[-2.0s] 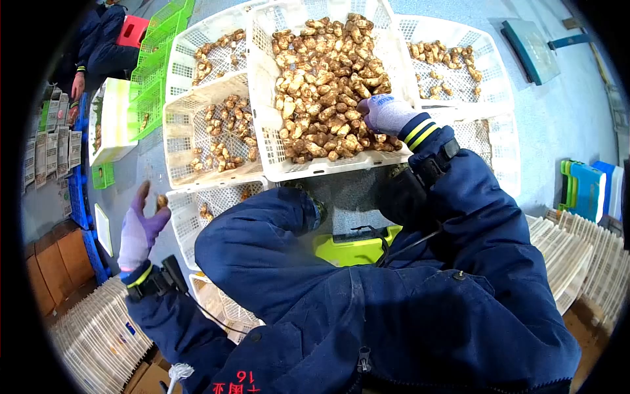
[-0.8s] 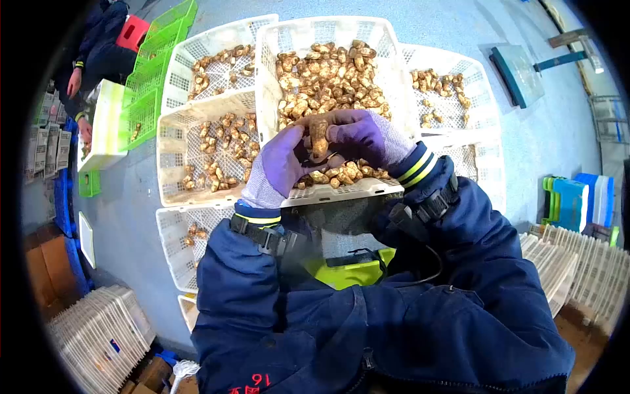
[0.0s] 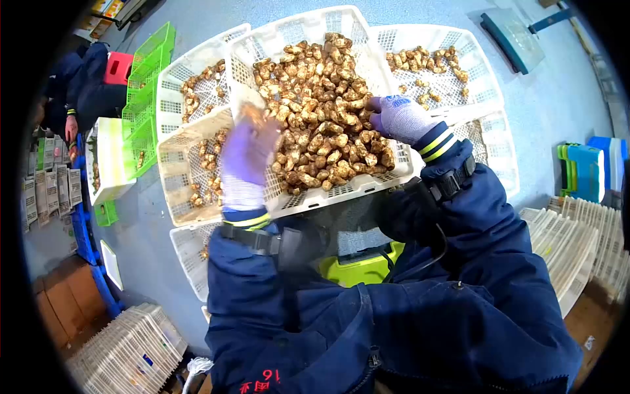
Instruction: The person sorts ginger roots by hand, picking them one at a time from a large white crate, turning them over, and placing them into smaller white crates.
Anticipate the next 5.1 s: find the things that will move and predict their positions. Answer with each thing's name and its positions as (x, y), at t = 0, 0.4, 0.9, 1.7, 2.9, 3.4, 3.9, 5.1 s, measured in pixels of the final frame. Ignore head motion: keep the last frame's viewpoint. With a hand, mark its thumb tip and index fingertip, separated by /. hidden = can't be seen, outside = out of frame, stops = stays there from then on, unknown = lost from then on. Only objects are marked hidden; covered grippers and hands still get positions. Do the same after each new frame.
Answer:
mottled ginger root: hidden hidden hidden hidden (259, 161) (263, 163) (262, 160) (249, 152)
thick ginger root: hidden hidden hidden hidden (260, 127) (266, 152) (267, 148) (255, 142)
pale ginger root: hidden hidden hidden hidden hidden (259, 90) (256, 133) (241, 130)
left hand: (252, 115)/(260, 114) (294, 137)/(303, 129) (291, 138)/(308, 134) (273, 132)/(288, 129) (243, 141)/(253, 129) (247, 134)/(260, 128) (259, 126)/(274, 123) (232, 126)/(249, 115)
right hand: (373, 116)/(373, 113) (329, 100)/(322, 92) (301, 97)/(303, 93) (272, 95)/(281, 86) (255, 102)/(258, 99) (257, 95)/(257, 86) (263, 71)/(253, 63) (256, 80)/(258, 73)

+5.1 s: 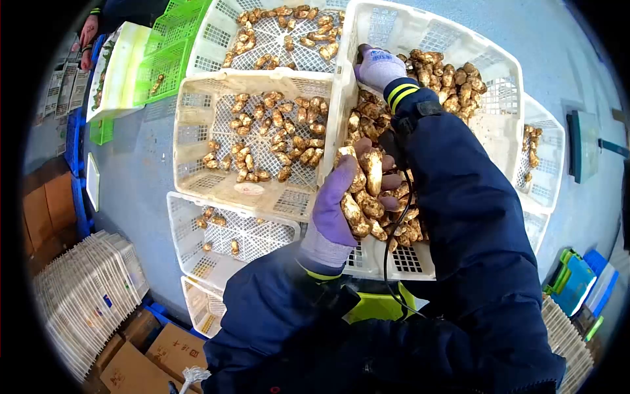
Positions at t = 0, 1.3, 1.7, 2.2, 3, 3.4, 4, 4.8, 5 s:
plump brown ginger root: hidden hidden hidden (395, 99) (468, 244) (481, 255) (523, 228) hidden hidden
left hand: (344, 158)/(366, 143) (440, 199)/(429, 205) (425, 193)/(414, 194) (367, 125)/(374, 115) (460, 254)/(466, 223) (466, 257)/(470, 233) (476, 229)/(461, 212) (381, 189)/(383, 170) (372, 186)/(373, 164)
right hand: (362, 64)/(364, 54) (385, 34)/(386, 27) (360, 82)/(366, 68) (408, 110)/(391, 72) (475, 253)/(474, 231) (498, 273)/(498, 261) (515, 229)/(511, 224) (454, 194)/(457, 188) (412, 186)/(426, 175)

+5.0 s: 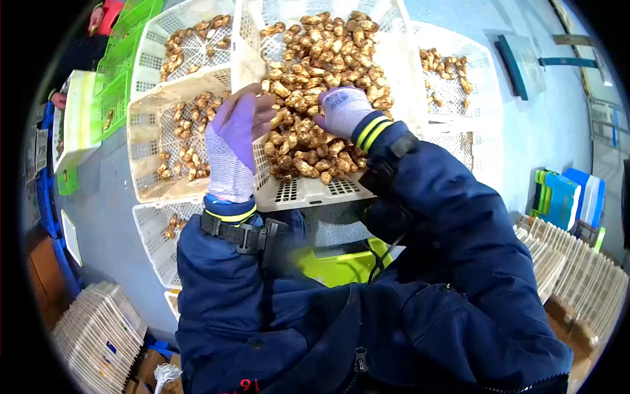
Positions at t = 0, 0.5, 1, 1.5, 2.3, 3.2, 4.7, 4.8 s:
long pale ginger root: hidden (274, 129) (273, 110) (279, 120) hidden hidden hidden hidden
small brown ginger root: hidden hidden hidden (360, 106) (451, 176) stops
left hand: (249, 94)/(258, 89) (262, 109)/(272, 97) (256, 112)/(258, 76) (250, 107)/(256, 91) (284, 95)/(289, 85) (323, 134)/(335, 124) (292, 114)/(300, 109) (313, 121)/(321, 125)
right hand: (319, 114)/(332, 105) (316, 77)/(326, 76) (350, 135)/(344, 122) (396, 120)/(365, 89) (457, 123)/(451, 110) (359, 145)/(344, 105) (362, 136)/(364, 127) (363, 121)/(364, 110)

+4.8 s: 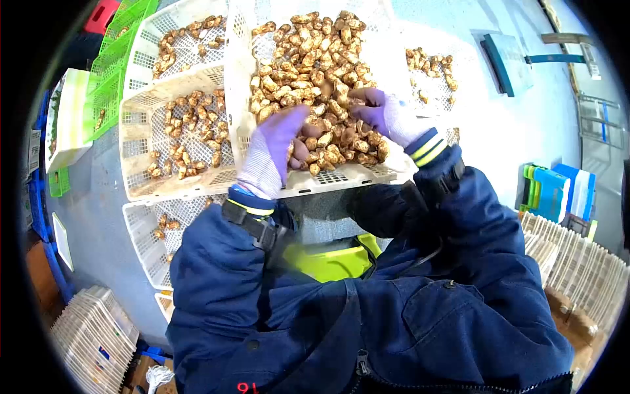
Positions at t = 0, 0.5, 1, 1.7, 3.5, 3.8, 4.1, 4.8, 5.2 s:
small tan ginger root: hidden hidden (331, 108) (311, 135) (451, 134) hidden hidden hidden hidden
pale oval ginger root: hidden hidden hidden hidden (480, 88) (444, 101) (379, 123) hidden hidden
left hand: (302, 106)/(310, 112) (340, 137)/(325, 116) (334, 114)/(328, 108) (309, 112)/(331, 129) (424, 119)/(420, 117) (398, 119)/(402, 128) (361, 120)/(368, 121) (330, 99)/(344, 104) (316, 95)/(333, 101)
right hand: (351, 110)/(351, 101) (355, 88)/(361, 79) (349, 88)/(334, 72) (347, 107)/(343, 100) (473, 96)/(478, 86) (439, 106)/(442, 97) (394, 123)/(393, 114) (355, 85)/(355, 83) (337, 64)/(344, 51)

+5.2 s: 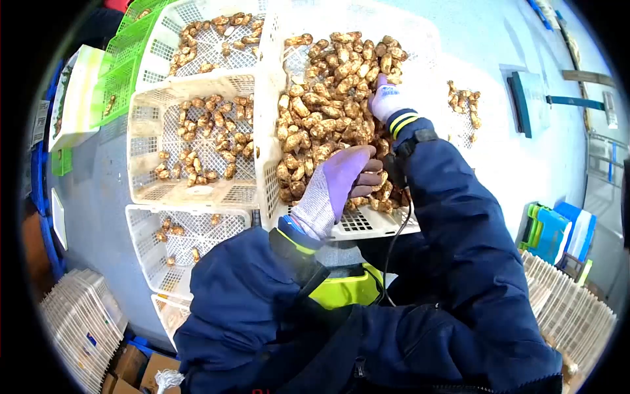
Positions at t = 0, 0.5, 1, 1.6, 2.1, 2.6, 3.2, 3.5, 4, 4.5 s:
large mottled ginger root: hidden hidden hidden hidden (442, 171) (395, 158) (405, 191) (433, 164) (432, 172) (420, 171)
dark ginger root: hidden hidden hidden hidden hidden (490, 172) (470, 199) (457, 214) (426, 207) (473, 201)
left hand: (361, 150)/(374, 152) (348, 131)/(361, 134) (341, 130)/(355, 134) (370, 133)/(383, 136) (406, 156)/(416, 140) (379, 138)/(411, 128) (392, 170)/(396, 160) (418, 166)/(410, 123) (443, 205)/(433, 129) (416, 188)/(418, 131)
right hand: (373, 95)/(382, 81) (384, 46)/(394, 41) (371, 52)/(386, 43) (348, 119)/(345, 104) (444, 207)/(419, 169) (507, 154)/(487, 122) (433, 208)/(430, 174) (442, 221)/(448, 195) (438, 194)/(421, 182) (501, 185)/(466, 144)

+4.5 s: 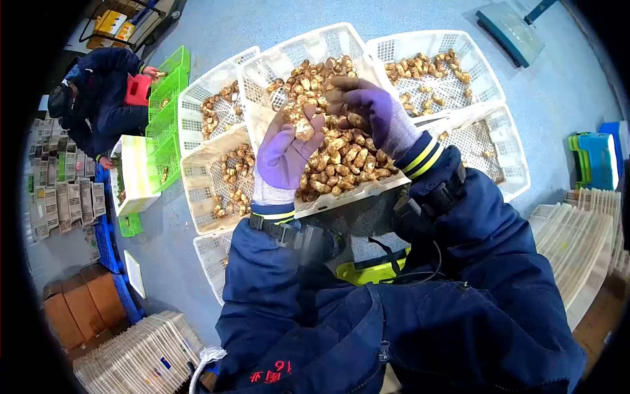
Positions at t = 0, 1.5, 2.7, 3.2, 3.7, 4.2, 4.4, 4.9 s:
large mottled ginger root: (300, 122) (307, 147) (210, 189) (213, 183) (219, 186) (217, 198) stops
left hand: (289, 130)/(293, 104) (295, 144)/(310, 131) (214, 193)/(205, 189) (216, 186)/(207, 181) (220, 185)/(215, 182) (233, 165)/(232, 163) (252, 155)/(244, 156) (252, 162)/(246, 156)
right hand: (346, 94)/(331, 90) (356, 79)/(329, 68) (351, 136)/(343, 119) (351, 137)/(340, 120) (345, 134)/(339, 118) (348, 134)/(339, 118) stops

